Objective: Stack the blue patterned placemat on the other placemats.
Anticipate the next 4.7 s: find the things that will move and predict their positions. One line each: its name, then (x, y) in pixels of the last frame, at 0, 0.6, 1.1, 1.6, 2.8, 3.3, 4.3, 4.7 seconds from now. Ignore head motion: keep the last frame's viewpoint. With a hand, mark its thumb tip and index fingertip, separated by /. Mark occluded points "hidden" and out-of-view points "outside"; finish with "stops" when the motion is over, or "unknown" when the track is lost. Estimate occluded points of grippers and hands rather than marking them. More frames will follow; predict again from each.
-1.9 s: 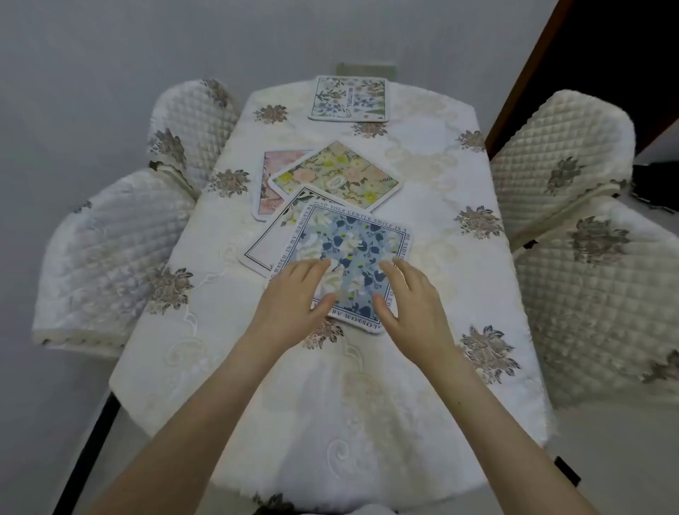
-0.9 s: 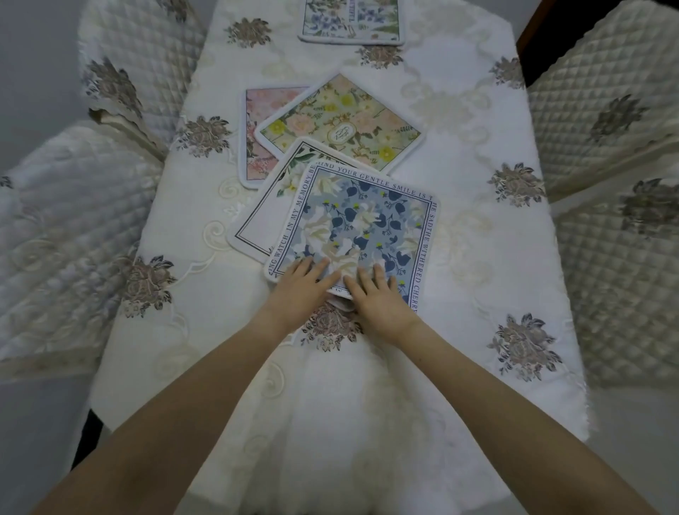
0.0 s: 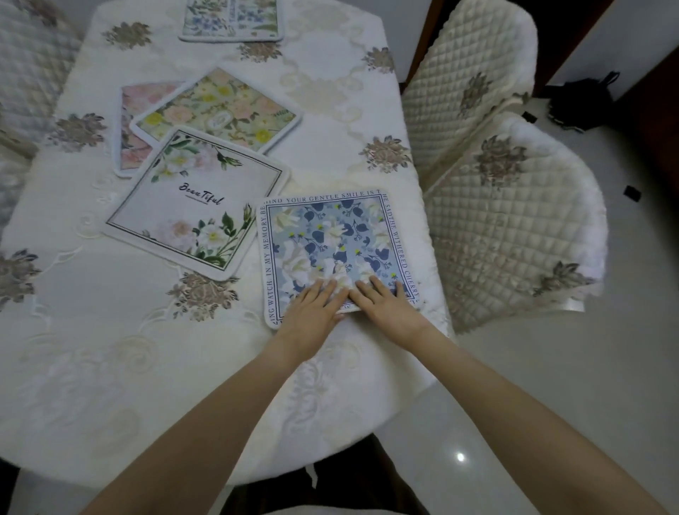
blue floral placemat: (337, 253) (362, 262) (367, 260) (367, 260) (367, 260) (367, 260) (367, 260) hidden
white placemat with roses and script lettering: (199, 199) (199, 199) (199, 199) (199, 199) (215, 195) (270, 213) (359, 255) (359, 257)
left hand: (343, 311)/(345, 283) (370, 325)/(362, 302) (330, 308)/(323, 275) (181, 277)/(174, 250) (155, 245)/(168, 220) (215, 274)/(241, 234) (346, 325)/(355, 295) (343, 330)/(354, 300)
right hand: (376, 308)/(352, 284) (387, 326)/(377, 298) (353, 303)/(350, 274) (203, 280)/(209, 238) (222, 242)/(193, 215) (320, 250)/(285, 224) (433, 310)/(404, 282) (406, 324)/(404, 291)

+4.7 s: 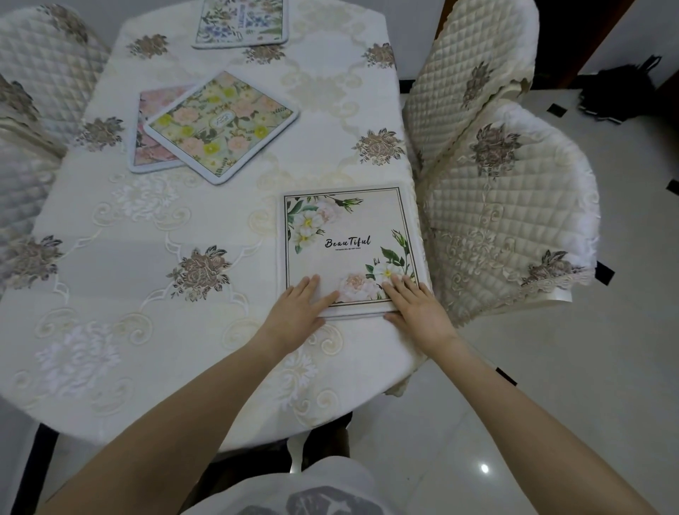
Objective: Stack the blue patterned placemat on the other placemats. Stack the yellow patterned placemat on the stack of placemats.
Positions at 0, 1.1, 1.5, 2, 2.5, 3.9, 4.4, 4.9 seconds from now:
yellow floral placemat: (222, 123) (222, 123) (222, 123) (219, 119) (220, 122) (331, 231) (346, 246) (346, 246)
left hand: (323, 314)/(335, 285) (297, 284)/(299, 252) (202, 204)/(199, 173) (179, 163)/(184, 132) (175, 150)/(186, 136) (317, 284)/(336, 262) (332, 306)/(349, 285) (324, 315)/(339, 287)
right hand: (385, 310)/(386, 278) (328, 275)/(339, 251) (227, 193)/(240, 165) (185, 166)/(198, 141) (207, 157)/(203, 149) (397, 281)/(366, 254) (407, 301)/(379, 276) (403, 306)/(381, 281)

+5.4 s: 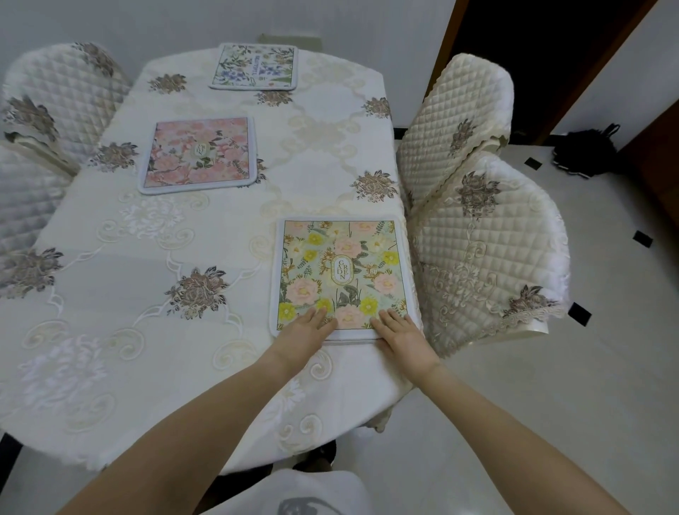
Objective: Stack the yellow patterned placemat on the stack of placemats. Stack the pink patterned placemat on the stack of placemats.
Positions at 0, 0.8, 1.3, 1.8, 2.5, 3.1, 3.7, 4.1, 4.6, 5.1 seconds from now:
yellow floral placemat: (343, 274) (356, 252) (356, 252) (356, 252) (356, 252) (356, 252) (356, 252) (356, 252) (356, 252) hidden
pink floral placemat: (199, 153) (199, 153) (199, 153) (203, 154) (201, 152) (200, 155) (244, 197) (305, 230) (339, 265) (342, 274)
left hand: (312, 336)/(335, 309) (214, 233)/(215, 203) (172, 184)/(173, 161) (163, 187)/(177, 174) (177, 190)/(176, 171) (165, 186)/(174, 171) (188, 233)/(218, 199) (258, 264)/(284, 239) (297, 310)/(324, 285) (307, 342)/(320, 304)
right hand: (379, 334)/(373, 312) (245, 232)/(253, 211) (193, 183)/(198, 165) (205, 188)/(207, 172) (210, 191)/(209, 173) (234, 181)/(215, 159) (307, 237)/(278, 211) (378, 291)/(346, 257) (413, 348)/(383, 312) (405, 356)/(382, 325)

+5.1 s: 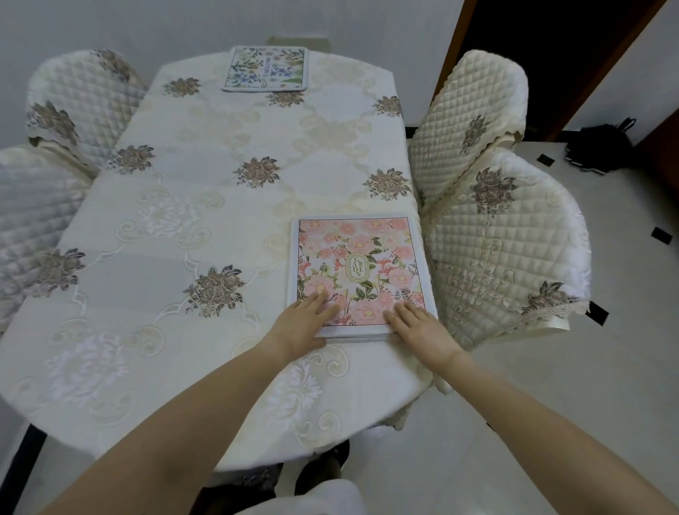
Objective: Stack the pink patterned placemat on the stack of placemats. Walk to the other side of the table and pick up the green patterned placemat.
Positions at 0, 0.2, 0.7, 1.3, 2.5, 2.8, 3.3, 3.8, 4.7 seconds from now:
left hand: (324, 339)/(337, 302) (331, 332)/(335, 297) (309, 280)/(292, 277) (312, 296)/(305, 269) (313, 298)/(327, 267) (330, 429)/(360, 377) (554, 512)/(563, 467) outside outside
right hand: (422, 353)/(398, 322) (394, 320)/(395, 311) (405, 277)/(416, 272) (385, 298)/(385, 277) (398, 333)/(419, 307) (419, 512)/(451, 473) outside outside outside

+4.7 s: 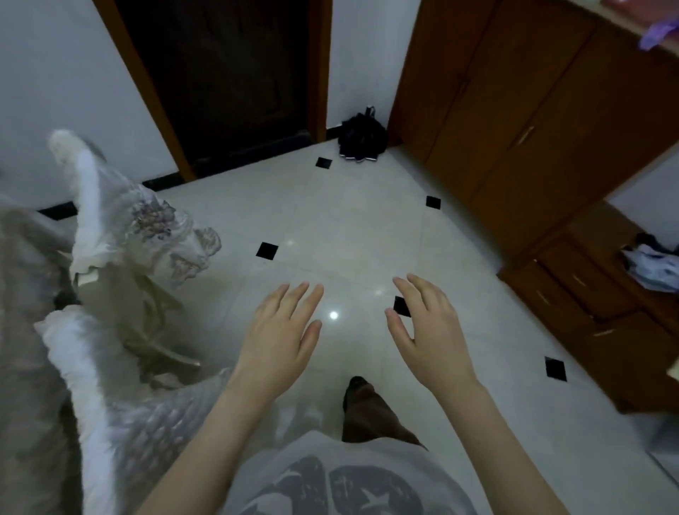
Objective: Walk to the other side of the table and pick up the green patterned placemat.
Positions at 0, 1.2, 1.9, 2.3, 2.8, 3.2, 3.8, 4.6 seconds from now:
left hand: (317, 321)/(314, 290) (158, 65)/(146, 58) (99, 9)/(80, 10) (39, 23)/(18, 28) outside outside outside outside
right hand: (390, 309)/(395, 282) (204, 50)/(203, 46) outside (54, 0)/(40, 4) outside outside outside outside

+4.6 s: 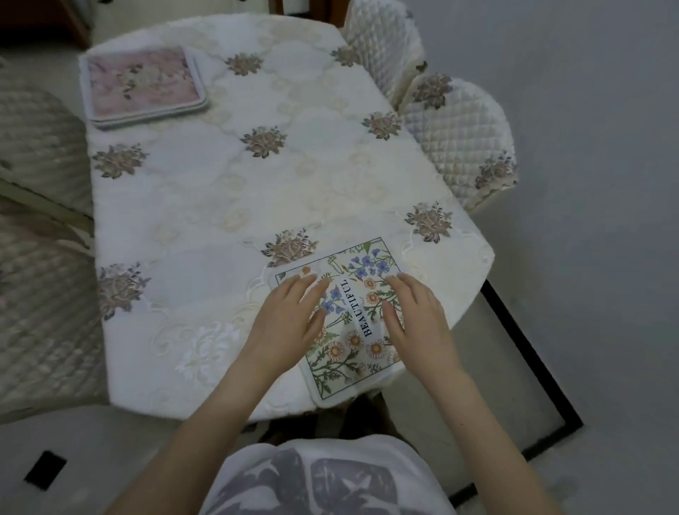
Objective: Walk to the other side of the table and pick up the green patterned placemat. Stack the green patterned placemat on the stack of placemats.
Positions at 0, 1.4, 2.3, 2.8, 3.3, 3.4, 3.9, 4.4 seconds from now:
green wildflower placemat: (350, 316) (363, 308) (316, 271) (163, 449) outside outside outside outside
left hand: (324, 308)/(324, 283) (321, 328)/(285, 311) (275, 318)/(250, 283) outside/(40, 503) outside outside outside outside
right hand: (386, 302)/(387, 279) (405, 285)/(391, 259) (370, 242)/(341, 211) (215, 372)/(167, 354) outside outside outside outside

